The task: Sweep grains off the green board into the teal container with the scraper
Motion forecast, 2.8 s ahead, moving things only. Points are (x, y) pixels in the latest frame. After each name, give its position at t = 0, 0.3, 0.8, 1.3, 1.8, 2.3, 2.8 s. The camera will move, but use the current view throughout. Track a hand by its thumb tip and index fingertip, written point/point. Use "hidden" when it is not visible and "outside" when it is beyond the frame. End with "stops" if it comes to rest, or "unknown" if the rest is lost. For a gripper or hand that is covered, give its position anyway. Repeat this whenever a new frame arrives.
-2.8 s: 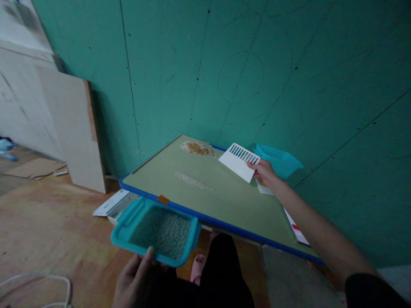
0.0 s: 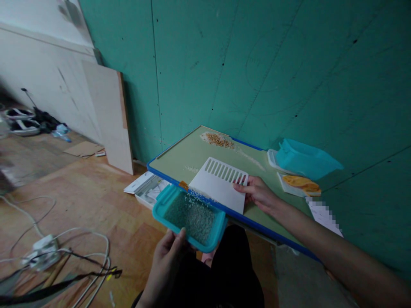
teal plastic container with grains: (190, 218) (190, 218) (190, 218) (187, 217) (187, 216) (181, 214) (181, 215)
white slotted scraper: (220, 183) (219, 184) (238, 167) (217, 174) (212, 181) (214, 157) (199, 171)
left hand: (186, 231)/(187, 240) (184, 231)/(187, 239) (185, 231)/(187, 238) (181, 229)/(183, 239) (181, 229)/(183, 241) (175, 228)/(179, 238) (175, 227)/(178, 239)
right hand: (232, 187)/(232, 185) (231, 188)/(231, 186) (246, 170)/(248, 168) (226, 176)/(228, 175) (224, 184)/(224, 183) (223, 159)/(224, 157) (210, 173)/(211, 171)

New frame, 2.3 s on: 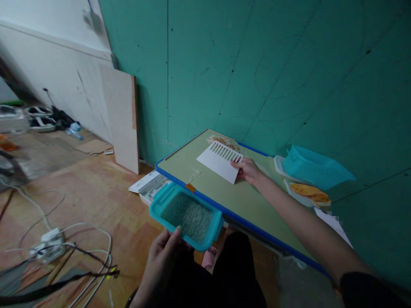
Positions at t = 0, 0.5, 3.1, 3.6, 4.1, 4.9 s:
white slotted scraper: (220, 161) (206, 173) (264, 156) (259, 158) (252, 159) (224, 163)
right hand: (229, 163)/(231, 161) (216, 176)/(218, 175) (271, 162)/(271, 165) (266, 163)/(266, 167) (261, 165)/(260, 168) (234, 170)/(233, 171)

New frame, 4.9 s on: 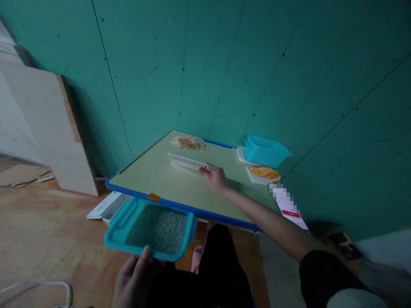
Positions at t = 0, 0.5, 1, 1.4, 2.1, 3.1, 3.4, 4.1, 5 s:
teal plastic container with grains: (152, 228) (151, 228) (152, 228) (151, 229) hidden (172, 232) (170, 233) (167, 235) (180, 235)
white slotted scraper: (188, 164) (235, 154) (230, 158) (229, 160) (227, 161) (257, 160) (275, 167) (250, 186) (215, 181)
right hand: (199, 169)/(199, 170) (241, 160)/(240, 163) (237, 165)/(237, 167) (236, 165)/(236, 167) (234, 166)/(234, 169) (267, 169)/(262, 169) (285, 173)/(283, 176) (260, 192)/(257, 188) (227, 185)/(226, 185)

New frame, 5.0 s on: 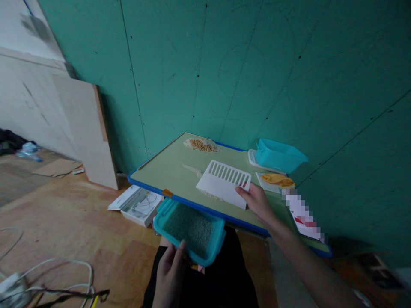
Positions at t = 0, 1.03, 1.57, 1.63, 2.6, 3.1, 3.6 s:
white slotted scraper: (224, 182) hidden (227, 204) (228, 202) (212, 190) (236, 182) (241, 182)
left hand: (185, 244)/(187, 244) (183, 244)/(184, 241) (183, 240)/(187, 241) (183, 240)/(186, 241) (179, 241)/(183, 251) stops

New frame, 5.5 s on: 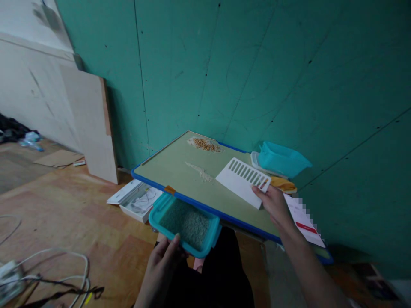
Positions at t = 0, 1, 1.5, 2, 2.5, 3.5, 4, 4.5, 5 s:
teal plastic container with grains: (185, 224) (183, 223) (183, 223) (181, 223) (182, 223) (181, 222) (180, 222) (174, 222) (171, 222)
white slotted scraper: (244, 181) (207, 183) (209, 186) (213, 176) (216, 168) (204, 189) (227, 165) (210, 169) (193, 176)
left hand: (180, 237)/(183, 243) (177, 236)/(181, 244) (177, 236)/(181, 244) (176, 237)/(180, 246) (176, 236)/(179, 247) (176, 237)/(180, 246) (176, 237)/(181, 245) (169, 236)/(173, 246) (162, 232)/(164, 242)
right hand: (253, 187)/(252, 185) (219, 186)/(220, 188) (221, 189)/(221, 189) unknown

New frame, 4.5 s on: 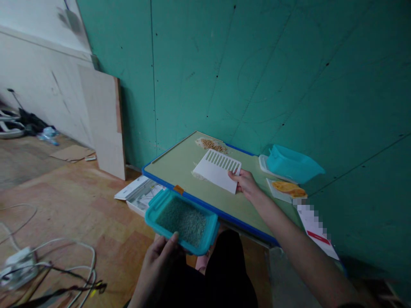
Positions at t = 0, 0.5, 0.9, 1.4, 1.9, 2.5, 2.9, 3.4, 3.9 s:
teal plastic container with grains: (182, 222) (179, 221) (180, 221) (174, 217) stops
white slotted scraper: (218, 170) (202, 177) (201, 183) (199, 176) (225, 158) (221, 154) (202, 161) (195, 175) (197, 179)
left hand: (178, 235)/(180, 246) (171, 231)/(172, 241) (172, 231)/(173, 240) (165, 227)/(169, 233) (168, 227)/(172, 234) (169, 227)/(170, 238) stops
right hand: (226, 173)/(229, 174) (212, 180)/(215, 181) (212, 186)/(214, 187) (208, 178)/(212, 180) (230, 161)/(233, 163) (226, 156)/(228, 157) (209, 164)/(214, 164) (203, 178)/(208, 179) (209, 181)/(212, 182)

